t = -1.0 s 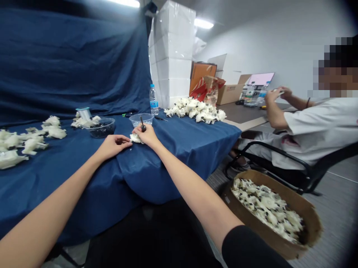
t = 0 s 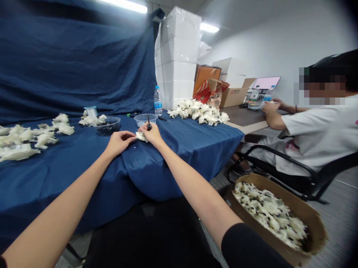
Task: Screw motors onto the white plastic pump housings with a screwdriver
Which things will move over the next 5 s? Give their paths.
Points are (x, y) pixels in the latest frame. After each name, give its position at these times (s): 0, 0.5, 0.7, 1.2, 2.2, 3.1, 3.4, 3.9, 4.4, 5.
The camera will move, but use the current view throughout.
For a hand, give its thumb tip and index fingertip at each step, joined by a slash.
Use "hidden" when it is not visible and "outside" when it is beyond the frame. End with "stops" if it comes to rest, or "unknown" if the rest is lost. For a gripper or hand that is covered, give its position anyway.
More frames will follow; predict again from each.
small black part: hidden hidden hidden hidden (126, 139) (133, 138) stops

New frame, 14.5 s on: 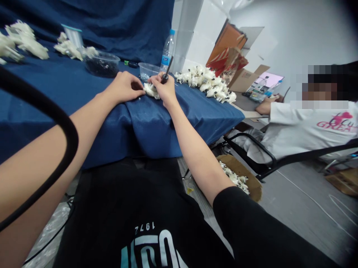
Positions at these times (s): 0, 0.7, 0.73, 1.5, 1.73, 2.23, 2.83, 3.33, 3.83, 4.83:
left hand: (147, 92)/(143, 91) (146, 93)/(143, 91) (146, 93)/(143, 91) (148, 90)/(144, 88) (149, 88)/(145, 87) (148, 86)/(145, 86) (147, 86)/(144, 86) (148, 84)/(142, 86) (147, 86)/(145, 86) (150, 85)/(145, 88)

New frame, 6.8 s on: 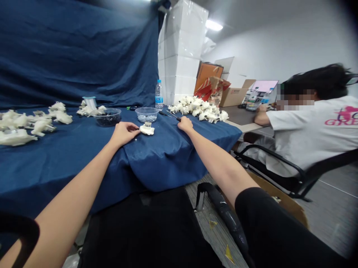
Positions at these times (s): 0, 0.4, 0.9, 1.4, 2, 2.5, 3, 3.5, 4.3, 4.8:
black-handled screwdriver: (178, 119) (181, 118) (184, 119) (181, 121) (181, 121) (181, 122) (181, 122) (181, 122) (183, 121) (155, 100)
right hand: (177, 123)/(181, 121) (180, 123)/(183, 120) (181, 123)/(184, 121) (179, 125)/(181, 122) (179, 125)/(181, 122) (179, 125)/(181, 122) (179, 125)/(181, 122) (180, 125)/(182, 122) (180, 124)/(182, 121) (149, 106)/(151, 103)

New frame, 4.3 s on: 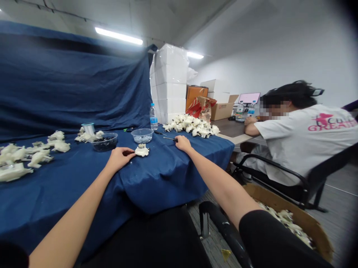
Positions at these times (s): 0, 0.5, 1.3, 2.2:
black-handled screwdriver: (175, 139) (147, 123) (139, 131) (143, 121)
right hand: (173, 143)/(175, 140) (142, 128)/(144, 126) (139, 135)/(141, 133) (137, 127)/(140, 126)

